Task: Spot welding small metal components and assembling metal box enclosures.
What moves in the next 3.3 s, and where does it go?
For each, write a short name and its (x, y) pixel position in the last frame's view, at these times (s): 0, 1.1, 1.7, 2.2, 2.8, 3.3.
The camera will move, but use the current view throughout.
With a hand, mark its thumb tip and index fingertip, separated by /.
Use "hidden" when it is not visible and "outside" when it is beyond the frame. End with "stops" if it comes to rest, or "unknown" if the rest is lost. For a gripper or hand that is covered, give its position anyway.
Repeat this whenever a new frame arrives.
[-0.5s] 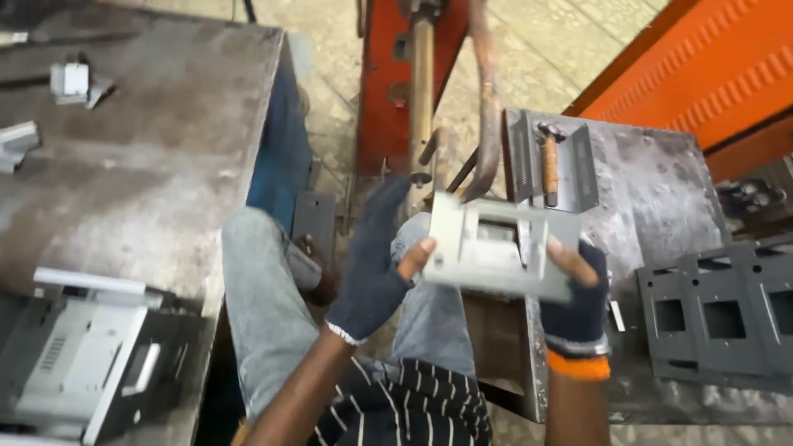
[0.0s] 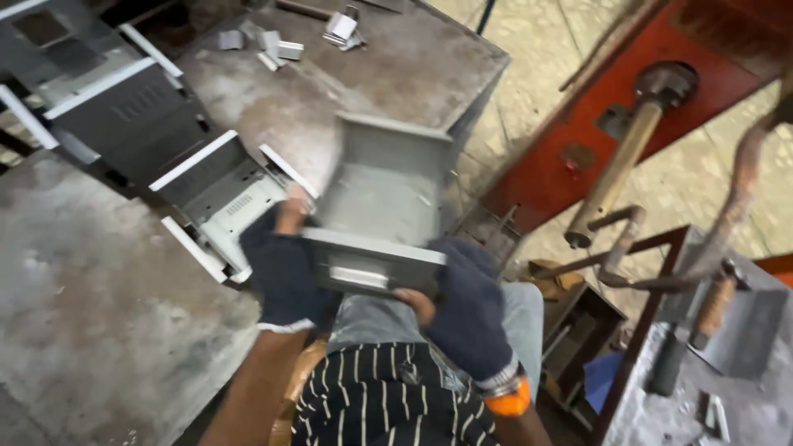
grey U-shaped metal enclosure with bracket: (380, 208) (249, 208) (223, 208) hidden hidden hidden
left hand: (300, 195)/(311, 222) (160, 244)/(187, 237) (193, 219)/(200, 212) (570, 309)/(569, 316) outside outside
right hand: (403, 290)/(420, 261) (335, 179)/(322, 183) (374, 205)/(374, 189) (620, 336)/(616, 333) unknown

